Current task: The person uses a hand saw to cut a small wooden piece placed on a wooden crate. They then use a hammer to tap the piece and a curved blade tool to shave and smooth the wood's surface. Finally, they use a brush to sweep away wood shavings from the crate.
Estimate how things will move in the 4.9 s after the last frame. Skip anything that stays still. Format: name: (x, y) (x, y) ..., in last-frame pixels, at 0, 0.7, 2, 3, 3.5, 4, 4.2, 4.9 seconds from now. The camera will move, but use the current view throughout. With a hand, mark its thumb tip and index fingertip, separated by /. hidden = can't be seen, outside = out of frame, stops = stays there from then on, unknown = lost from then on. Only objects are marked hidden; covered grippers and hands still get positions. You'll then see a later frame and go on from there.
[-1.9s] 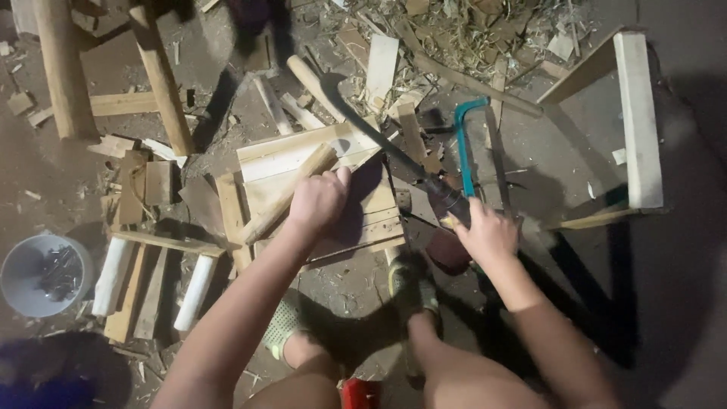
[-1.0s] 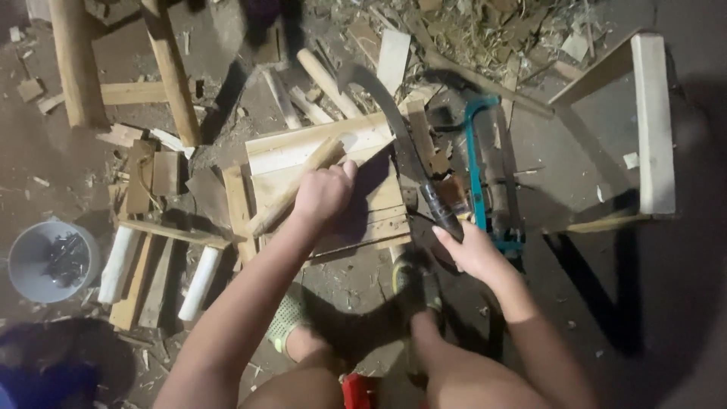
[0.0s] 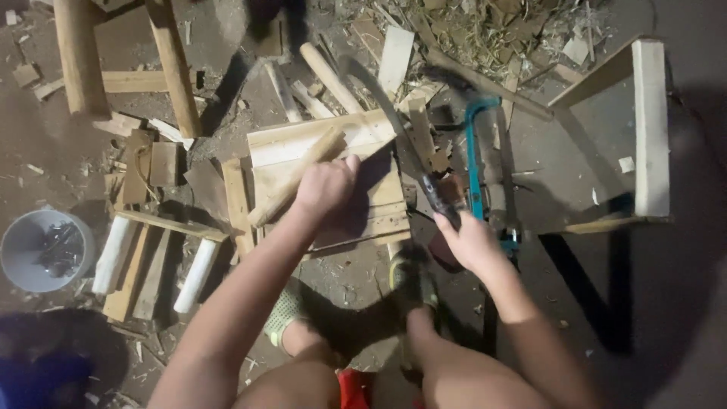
curved billhook blade with dark handle: (421, 173) (440, 155) (429, 177) (424, 177) (426, 182) (425, 177) (466, 155) (427, 183)
right hand: (433, 220)/(450, 230) (449, 213)/(462, 211) (454, 207)/(442, 239) (435, 222)/(451, 232) (440, 230)/(449, 245) (442, 230)/(454, 241) (469, 214)/(476, 220) (447, 231)/(450, 253)

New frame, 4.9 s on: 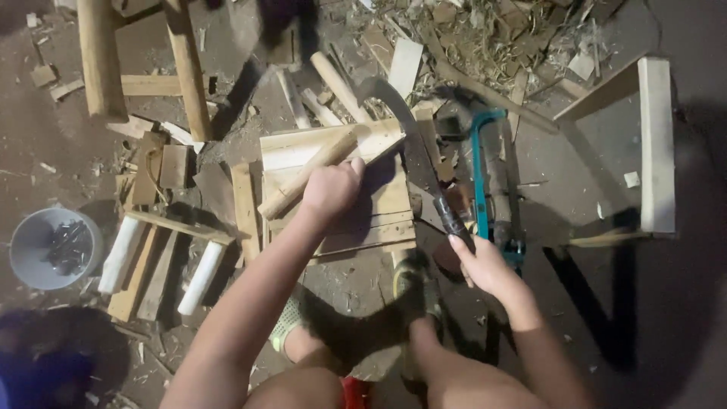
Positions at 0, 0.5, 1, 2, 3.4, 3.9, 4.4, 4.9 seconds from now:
curved billhook blade with dark handle: (435, 191) (435, 196) (440, 169) (479, 149) (462, 154) (430, 184) (463, 154) (433, 177)
right hand: (454, 239)/(457, 260) (457, 233)/(450, 261) (450, 218)/(461, 226) (473, 199)/(473, 211) (448, 213)/(469, 204) (444, 224)/(446, 245) (459, 208)/(460, 223) (441, 224)/(454, 234)

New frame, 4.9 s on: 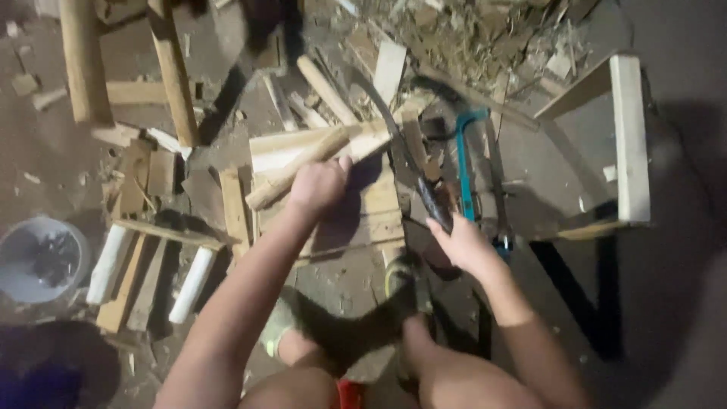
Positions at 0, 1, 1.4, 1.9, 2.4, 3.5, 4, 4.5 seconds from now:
curved billhook blade with dark handle: (419, 176) (419, 178) (416, 184) (466, 151) (417, 183) (416, 180) stops
right hand: (428, 222)/(440, 231) (427, 225)/(444, 225) (429, 223)/(429, 245) (455, 207)/(466, 209) (430, 225)/(431, 247) (427, 231)/(446, 236) (442, 224)/(462, 219) (433, 226)/(446, 235)

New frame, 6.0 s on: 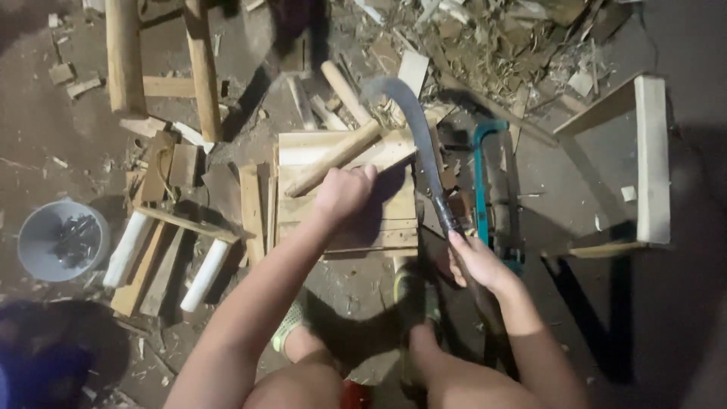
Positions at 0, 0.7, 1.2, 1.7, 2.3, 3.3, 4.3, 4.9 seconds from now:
curved billhook blade with dark handle: (437, 193) (471, 170) (434, 193) (473, 170) (434, 192) (443, 194) stops
right hand: (450, 232)/(446, 257) (453, 226)/(475, 230) (447, 233)/(444, 257) (459, 229)/(472, 224) (442, 241)/(446, 253) (458, 231)/(456, 254) (451, 235)/(456, 246) (452, 230)/(456, 253)

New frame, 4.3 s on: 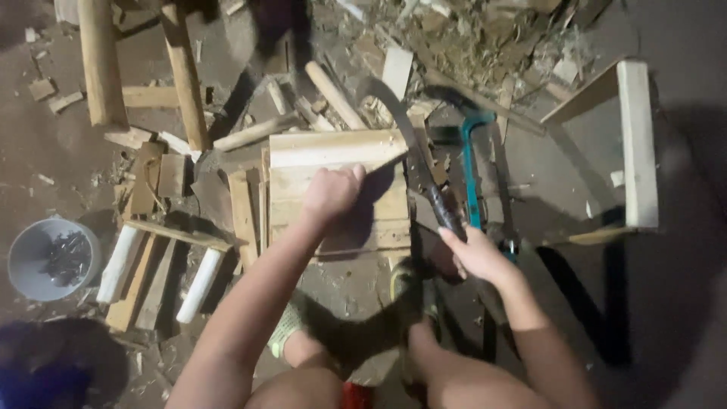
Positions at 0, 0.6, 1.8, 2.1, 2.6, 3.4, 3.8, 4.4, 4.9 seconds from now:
curved billhook blade with dark handle: (431, 190) (430, 189) (424, 182) (424, 180) (432, 175) (423, 188) (440, 170) (426, 187) (427, 185)
right hand: (442, 232)/(448, 242) (443, 226)/(449, 250) (434, 229)/(448, 237) (438, 230)/(461, 230) (437, 224)/(445, 228) (431, 235)/(438, 247) (445, 219)/(449, 231) (435, 229)/(439, 241) (434, 230)/(440, 245)

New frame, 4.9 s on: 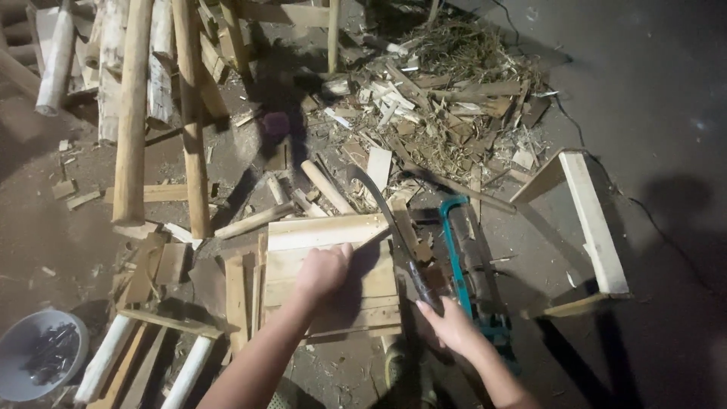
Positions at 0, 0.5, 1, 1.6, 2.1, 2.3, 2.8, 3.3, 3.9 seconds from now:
curved billhook blade with dark handle: (409, 261) (408, 262) (421, 240) (408, 259) (434, 235) (410, 258) (410, 262) (429, 239) (407, 258)
right hand: (419, 304)/(427, 319) (417, 306)/(426, 318) (441, 282)/(441, 307) (426, 297)/(432, 318) (447, 285)/(446, 301) (429, 294)/(432, 312) (437, 284)/(430, 325) (441, 273)/(440, 298) (421, 297)/(434, 309)

